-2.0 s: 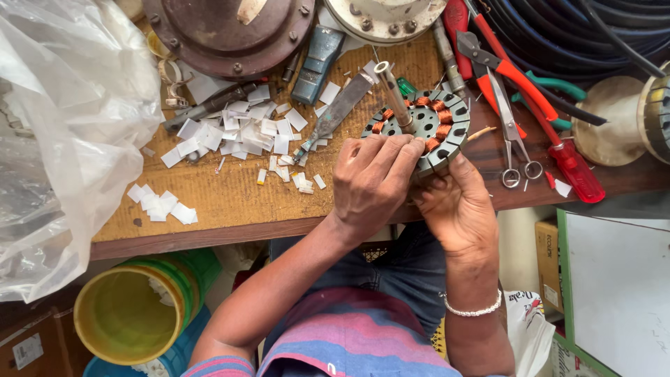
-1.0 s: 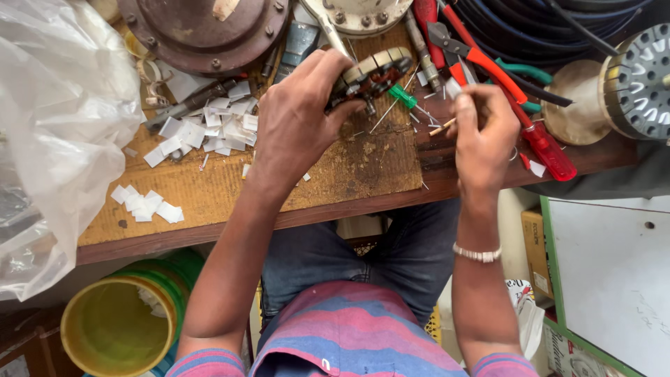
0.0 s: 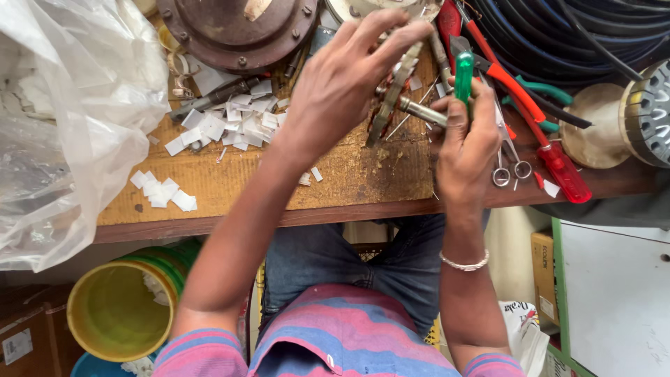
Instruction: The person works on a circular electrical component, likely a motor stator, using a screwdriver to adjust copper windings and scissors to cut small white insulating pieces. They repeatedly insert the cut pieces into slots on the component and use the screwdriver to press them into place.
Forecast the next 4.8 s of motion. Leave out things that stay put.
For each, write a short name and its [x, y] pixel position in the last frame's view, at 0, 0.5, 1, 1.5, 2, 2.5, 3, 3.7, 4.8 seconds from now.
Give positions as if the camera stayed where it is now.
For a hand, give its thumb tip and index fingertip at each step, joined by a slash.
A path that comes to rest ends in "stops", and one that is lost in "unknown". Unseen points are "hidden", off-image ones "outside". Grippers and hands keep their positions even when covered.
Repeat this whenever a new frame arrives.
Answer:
round motor stator with copper windings and shaft: [394, 96] [409, 92] [413, 122] [416, 140] [411, 143] [415, 136] [408, 139] [411, 138] [416, 136]
green-handled screwdriver: [463, 84] [435, 119] [500, 177] [477, 226] [441, 219] [425, 204] [484, 214] [501, 183] [456, 202]
left hand: [386, 57]/[421, 23] [402, 109]/[402, 77] [405, 135]/[416, 106] [391, 149]/[424, 115] [400, 154]/[414, 132] [395, 141]/[414, 126] [390, 148]/[410, 131] [403, 151]/[410, 132] [399, 137]/[424, 124]
right hand: [453, 101]/[452, 88] [428, 131]/[436, 115] [481, 173]/[512, 151] [475, 218]/[519, 198] [445, 197]/[497, 188] [420, 181]/[445, 169] [470, 197]/[497, 182] [475, 170]/[496, 155] [432, 187]/[451, 178]

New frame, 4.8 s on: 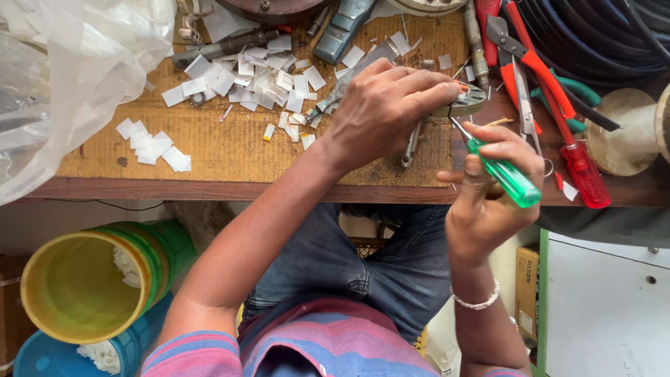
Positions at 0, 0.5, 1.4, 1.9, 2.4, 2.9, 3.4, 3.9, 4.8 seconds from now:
round motor stator with copper windings and shaft: [445, 101] [444, 98] [449, 98] [437, 96] [444, 94] [441, 89] [445, 88] [444, 87] [457, 88]
green-handled screwdriver: [496, 165] [512, 153] [498, 73] [464, 66] stops
left hand: [425, 101]/[456, 87] [429, 96]/[457, 88] [428, 101]/[458, 85] [409, 99]/[451, 81] [410, 106]/[452, 77] [404, 113]/[450, 75] [405, 106]/[457, 72] [408, 110]/[459, 73] [417, 98]/[458, 72]
right hand: [467, 150]/[488, 143] [485, 145]/[506, 132] [492, 100]/[502, 74] [580, 165]/[583, 159] [548, 69]/[571, 34] [596, 33]/[590, 11] [580, 62]/[563, 39] [560, 9]/[557, 15] [475, 156]/[486, 144]

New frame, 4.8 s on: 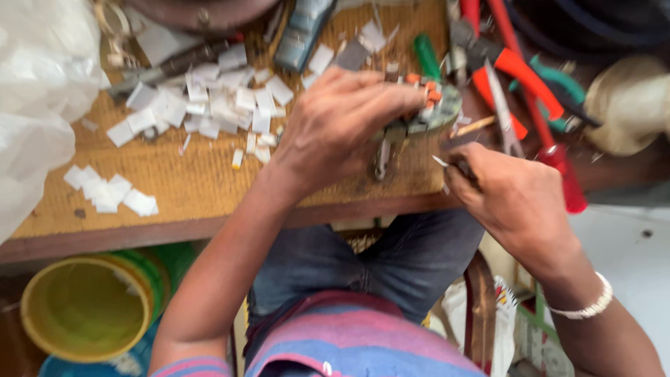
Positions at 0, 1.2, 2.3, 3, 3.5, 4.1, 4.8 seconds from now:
round motor stator with copper windings and shaft: [419, 111] [415, 117] [431, 61] [428, 62] [425, 61] [433, 61] [425, 65]
small white insulating strip: [441, 161] [445, 157] [438, 110] [442, 105] [428, 112] [442, 93] [433, 99]
left hand: [379, 121]/[416, 97] [397, 119]/[427, 70] [424, 73]/[426, 43] [419, 75]/[435, 31] [413, 79]/[404, 51] [423, 82]/[417, 46] [421, 82]/[435, 38]
right hand: [450, 171]/[460, 158] [451, 154]/[457, 151] [440, 115]/[457, 98] [449, 115]/[463, 102] [428, 110]/[446, 102] [445, 92]/[460, 92] [432, 104]/[450, 91]

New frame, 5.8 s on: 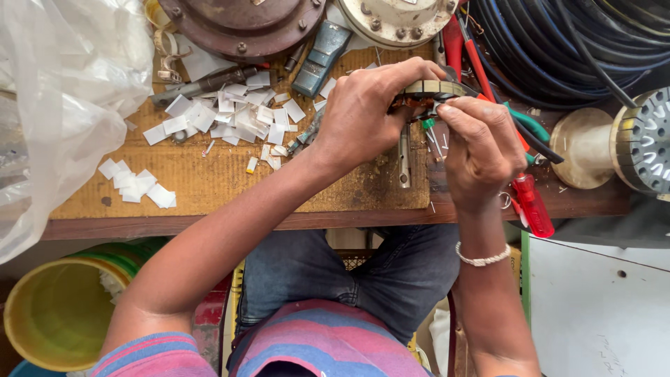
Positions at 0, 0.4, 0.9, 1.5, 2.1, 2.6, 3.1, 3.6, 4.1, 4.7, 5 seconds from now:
round motor stator with copper windings and shaft: [425, 94] [425, 96] [426, 98] [419, 101] [422, 97] [425, 96] [414, 122] [392, 148] [401, 147] [404, 141] [405, 142]
small white insulating strip: [439, 106] [439, 107] [440, 106] [428, 109] [423, 106] hidden hidden hidden hidden hidden hidden
left hand: [421, 100]/[437, 74] [417, 103]/[434, 76] [416, 101]/[434, 75] [416, 117]/[426, 90] [415, 117]/[420, 94] [417, 116]/[413, 97] [394, 132]/[414, 112] [394, 176]/[397, 122] [400, 170]/[400, 125] [404, 158]/[399, 124] [404, 163]/[410, 124]
right hand: [443, 107]/[445, 104] [448, 108]/[448, 104] [444, 107]/[450, 104] [434, 110]/[442, 104] [429, 112]/[432, 105] [436, 113]/[428, 107] [409, 133]/[420, 127] [390, 165]/[409, 127] [394, 162]/[414, 128] [399, 152]/[415, 129] [400, 156]/[421, 125]

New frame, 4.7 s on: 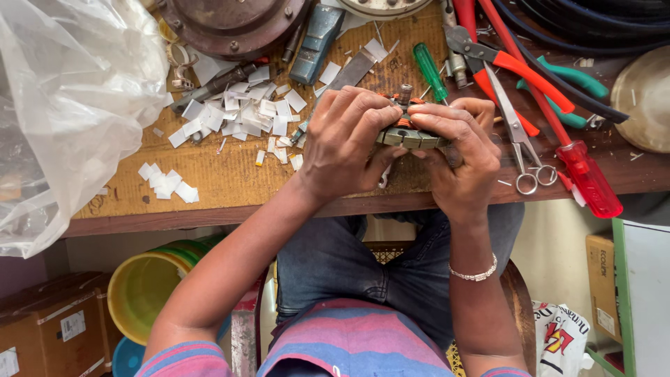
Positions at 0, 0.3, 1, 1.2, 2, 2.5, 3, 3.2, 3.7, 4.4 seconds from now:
round motor stator with copper windings and shaft: [406, 130] [406, 131] [407, 117] [405, 112] [409, 116] [403, 119] [400, 120] [398, 120] [396, 131] [405, 129]
left hand: [409, 149]/[397, 111] [409, 154]/[406, 112] [403, 147]/[404, 105] [403, 148]/[404, 105] [393, 155]/[395, 111] [402, 154]/[390, 108] [401, 149]/[388, 108] [385, 150]/[388, 105] [365, 168]/[386, 120] [398, 157]/[399, 115]
right hand: [403, 142]/[417, 115] [404, 146]/[424, 109] [408, 135]/[425, 109] [411, 134]/[425, 111] [417, 137]/[450, 99] [404, 140]/[426, 113] [403, 128]/[424, 98] [418, 146]/[417, 92] [408, 147]/[402, 107] [404, 141]/[421, 115]

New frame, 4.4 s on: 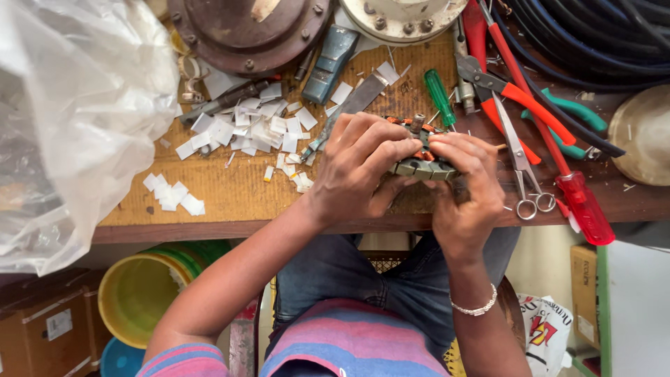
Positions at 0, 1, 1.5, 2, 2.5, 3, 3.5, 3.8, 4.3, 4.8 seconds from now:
round motor stator with copper windings and shaft: [419, 155] [417, 148] [422, 155] [417, 152] [430, 141] [410, 114] [418, 121] [405, 148] [397, 180] [399, 186]
left hand: [410, 181]/[415, 143] [408, 171]/[411, 139] [419, 181]/[415, 142] [413, 169]/[406, 142] [411, 158]/[413, 127] [409, 134]/[402, 101] [398, 133]/[402, 103] [396, 158]/[398, 127] [403, 195]/[397, 163] [396, 196]/[387, 172]
right hand: [418, 167]/[436, 143] [426, 156]/[436, 140] [427, 159]/[443, 129] [430, 160]/[446, 124] [468, 180]/[480, 147] [448, 133]/[436, 115] [415, 145]/[432, 124] [422, 163]/[440, 130] [395, 188]/[413, 168] [395, 199]/[410, 181]

